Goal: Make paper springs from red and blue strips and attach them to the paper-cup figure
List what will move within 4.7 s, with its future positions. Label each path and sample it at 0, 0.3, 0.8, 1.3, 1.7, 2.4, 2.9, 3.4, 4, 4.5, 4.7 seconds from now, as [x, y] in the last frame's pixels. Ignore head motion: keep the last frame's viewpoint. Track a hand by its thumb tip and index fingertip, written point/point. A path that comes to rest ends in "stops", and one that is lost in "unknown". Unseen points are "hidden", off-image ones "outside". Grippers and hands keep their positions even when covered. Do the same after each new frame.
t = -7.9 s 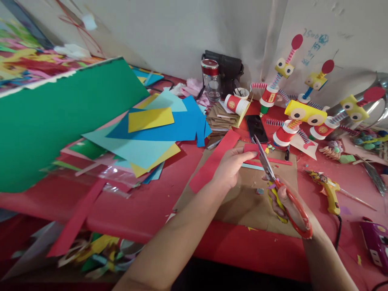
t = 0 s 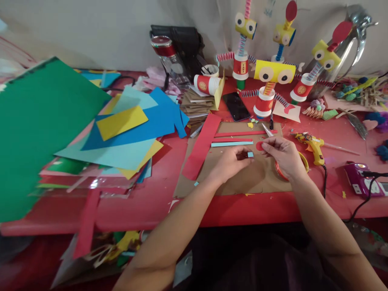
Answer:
small red and blue paper spring: [250, 154] [251, 150] [249, 145] [252, 146] [254, 150] [254, 151] [251, 146] stops
yellow hot glue gun: [313, 145] [313, 145] [313, 145] [313, 145] [313, 145] [313, 145] [313, 145] [314, 145] [301, 147] [286, 150] [286, 150]
small red paper circle: [260, 146] [262, 142] [262, 141] [262, 141] [256, 145] [257, 144] [261, 151] [258, 155] stops
left hand: [256, 161]/[256, 156] [257, 155]/[254, 150] [254, 152]/[247, 145] [255, 149]/[251, 144] [259, 153]/[256, 147] [258, 156]/[257, 147] [254, 151]/[251, 145] [255, 150]/[252, 146] [252, 149]/[249, 145] stops
right hand: [260, 144]/[262, 145] [262, 142]/[264, 143] [263, 141]/[265, 143] [262, 141]/[265, 142] [257, 146]/[258, 145] [258, 146]/[258, 145] [260, 150]/[256, 148] [311, 153]/[319, 152] [300, 155]/[298, 161] [283, 158]/[285, 163] [282, 159]/[284, 163]

